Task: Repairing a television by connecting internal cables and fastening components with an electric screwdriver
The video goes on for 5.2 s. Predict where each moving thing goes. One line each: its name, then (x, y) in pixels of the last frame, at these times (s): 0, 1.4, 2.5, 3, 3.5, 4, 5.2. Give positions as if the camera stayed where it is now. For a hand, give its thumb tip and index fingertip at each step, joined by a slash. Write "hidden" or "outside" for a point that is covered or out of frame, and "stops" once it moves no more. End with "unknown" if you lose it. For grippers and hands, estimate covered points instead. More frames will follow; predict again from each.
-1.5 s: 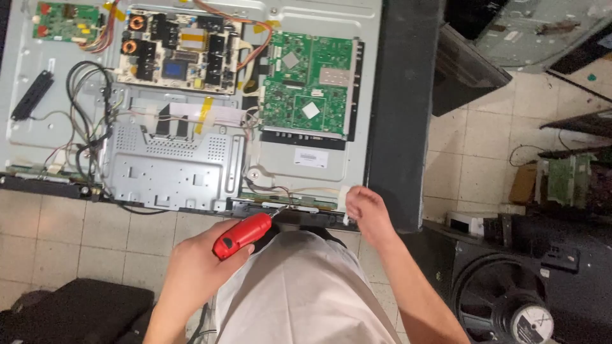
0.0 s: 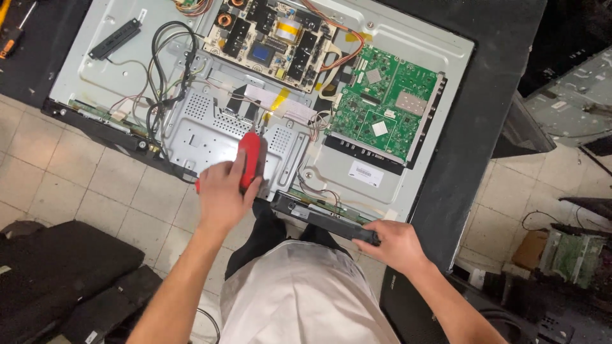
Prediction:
long black TV speaker: (325, 220) (322, 222) (317, 222) (347, 186) (360, 187) (492, 194) outside
left hand: (258, 177)/(243, 153) (304, 176)/(304, 177) (304, 178)/(309, 180) (312, 167)/(311, 173) (310, 164)/(313, 166) (298, 175)/(322, 162) (126, 194)/(136, 195)
right hand: (359, 239)/(365, 227) (353, 246)/(364, 239) (342, 244)/(356, 243) (339, 208)/(360, 198) (352, 202)/(367, 208) (494, 204)/(503, 206) outside

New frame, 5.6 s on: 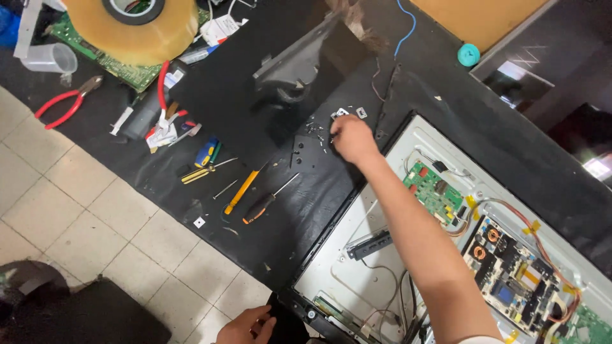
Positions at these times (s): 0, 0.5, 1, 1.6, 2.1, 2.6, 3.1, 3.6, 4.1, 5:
left hand: (274, 320)/(271, 308) (338, 334)/(339, 325) outside outside outside outside outside outside outside outside
right hand: (342, 139)/(333, 135) (437, 182)/(435, 180) outside outside outside outside outside outside outside outside/(410, 341)

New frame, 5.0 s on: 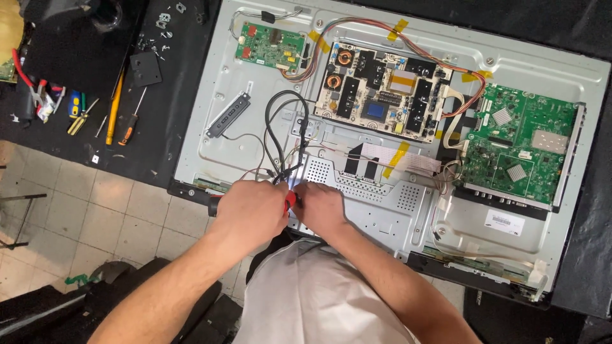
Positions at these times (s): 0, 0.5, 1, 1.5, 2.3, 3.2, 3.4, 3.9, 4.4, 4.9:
red electric screwdriver: (288, 201) (288, 201) (286, 201) (292, 162) (300, 159) (299, 163) (297, 161) (294, 160) (381, 183) (447, 200)
left hand: (283, 211)/(271, 209) (282, 213)/(272, 209) (281, 212)/(273, 201) (290, 173)/(284, 155) (296, 166)/(287, 157) (289, 162)/(282, 163) (291, 159)/(282, 163) (291, 159)/(282, 158) (378, 198)/(365, 178) (440, 207)/(429, 201)
right hand: (297, 200)/(299, 195) (296, 199)/(299, 194) (297, 199)/(300, 194) (297, 196)/(301, 195) (322, 169)/(320, 163) (307, 165)/(312, 161) (310, 165)/(315, 165) (310, 165)/(317, 167) (425, 173)/(426, 167) (438, 210)/(442, 211)

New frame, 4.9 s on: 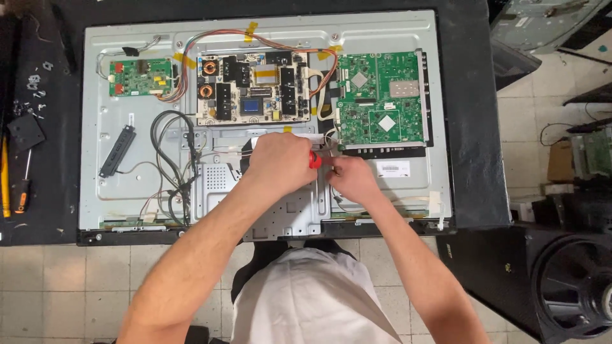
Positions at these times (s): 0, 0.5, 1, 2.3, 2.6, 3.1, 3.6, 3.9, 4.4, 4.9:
red electric screwdriver: (312, 161) (321, 163) (264, 163) (313, 211) (316, 208) (309, 187) (268, 210) stops
left hand: (307, 168)/(299, 166) (317, 165)/(311, 170) (316, 161)/(313, 170) (311, 224)/(298, 216) (314, 220)/(302, 214) (314, 198)/(297, 190) (320, 217)/(318, 218) (317, 210)/(316, 209) (317, 209)/(316, 214) (318, 204)/(316, 216)
right hand: (332, 175)/(336, 175) (330, 171)/(334, 175) (328, 168)/(341, 175) (322, 166)/(322, 161) (323, 168)/(319, 166) (321, 168)/(320, 164) (319, 167)/(320, 162) (324, 168)/(317, 165) (322, 167)/(323, 161) (317, 173)/(316, 164)

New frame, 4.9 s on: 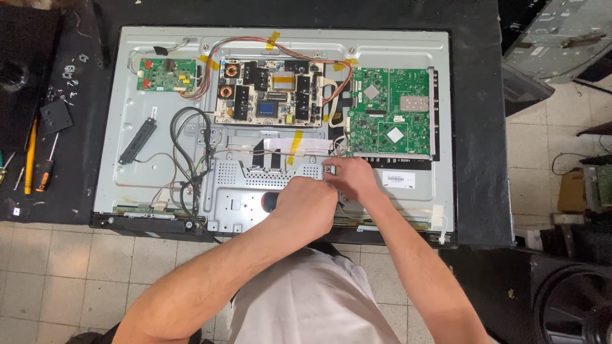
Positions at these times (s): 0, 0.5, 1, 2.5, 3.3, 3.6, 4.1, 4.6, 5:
red electric screwdriver: (272, 202) (271, 201) (269, 200) (29, 225) (41, 231) (50, 233) (50, 230) (60, 228) (64, 228)
left hand: (321, 203)/(318, 213) (323, 204)/(320, 211) (321, 208)/(316, 212) (21, 237)/(40, 218) (36, 242)/(40, 236) (49, 247)/(46, 238) (51, 245)/(46, 235) (63, 242)/(56, 235) (58, 242)/(58, 231)
right hand: (323, 176)/(323, 168) (340, 160)/(335, 155) (336, 201)/(347, 215) (102, 103)/(94, 107) (137, 215)/(109, 221) (131, 215)/(111, 222) (136, 218)/(115, 223) (123, 233)/(121, 222) (120, 234)/(121, 221)

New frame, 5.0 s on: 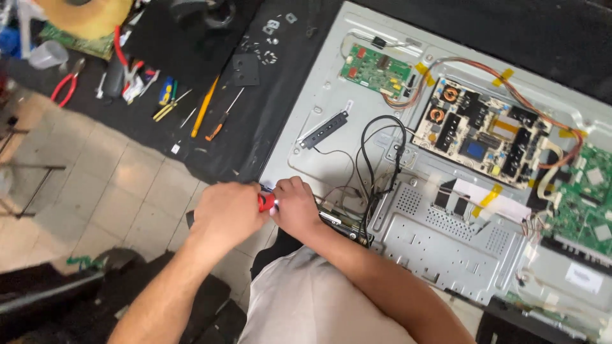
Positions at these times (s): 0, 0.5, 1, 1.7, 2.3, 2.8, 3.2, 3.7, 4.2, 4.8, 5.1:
red electric screwdriver: (265, 202) (264, 199) (265, 200) (262, 202) (328, 253) (355, 249) (368, 252) (368, 252) (368, 252) (296, 236) (305, 218)
left hand: (262, 216)/(254, 200) (256, 204)/(246, 204) (257, 205)/(248, 201) (264, 212)/(252, 197) (324, 262)/(322, 249) (355, 264)/(342, 248) (365, 261)/(356, 246) (364, 260)/(354, 245) (362, 259)/(352, 246) (348, 250)/(348, 252) (349, 251)/(345, 248)
right hand: (272, 209)/(276, 197) (284, 210)/(284, 202) (280, 208)/(283, 202) (275, 207)/(276, 197) (345, 258)/(346, 257) (356, 249)/(358, 239) (351, 246)/(356, 238) (353, 244)/(356, 243) (354, 245)/(355, 238) (360, 247)/(358, 251) (367, 250)/(363, 251)

